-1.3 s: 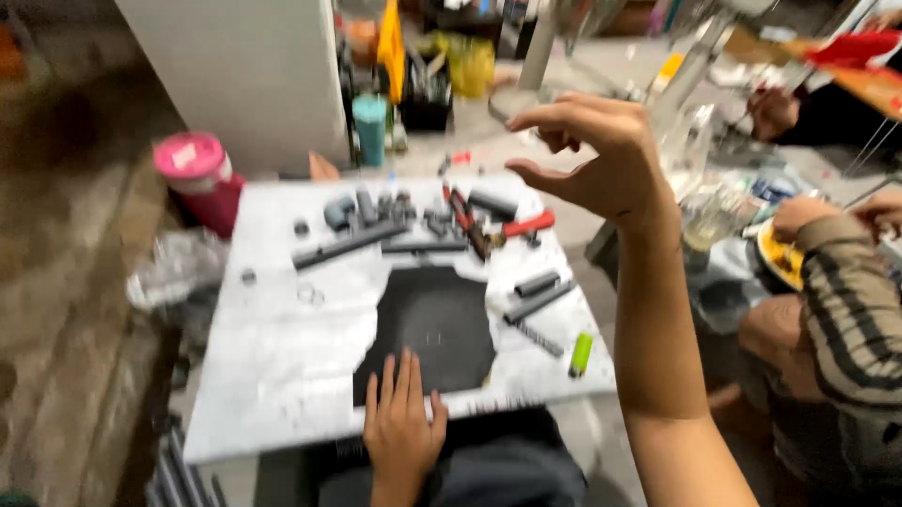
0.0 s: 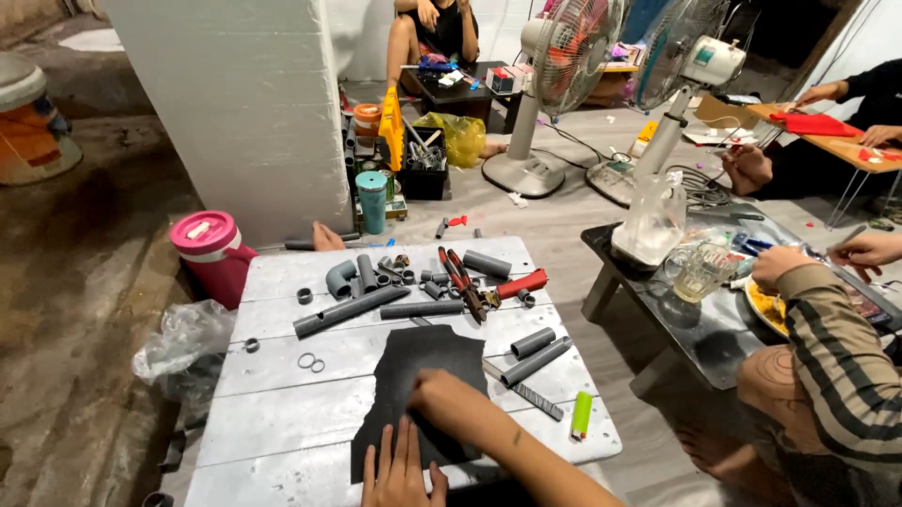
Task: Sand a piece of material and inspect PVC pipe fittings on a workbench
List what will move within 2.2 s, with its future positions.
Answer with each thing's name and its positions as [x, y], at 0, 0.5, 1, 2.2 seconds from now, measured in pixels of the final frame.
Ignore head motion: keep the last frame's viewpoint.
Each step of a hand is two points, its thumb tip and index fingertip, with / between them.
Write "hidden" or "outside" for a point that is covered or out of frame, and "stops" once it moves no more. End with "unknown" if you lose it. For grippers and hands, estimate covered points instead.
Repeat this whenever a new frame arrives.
right hand: [423, 410]/[424, 416] [441, 403]/[445, 410] [432, 399]/[423, 405] [436, 381]/[435, 379]

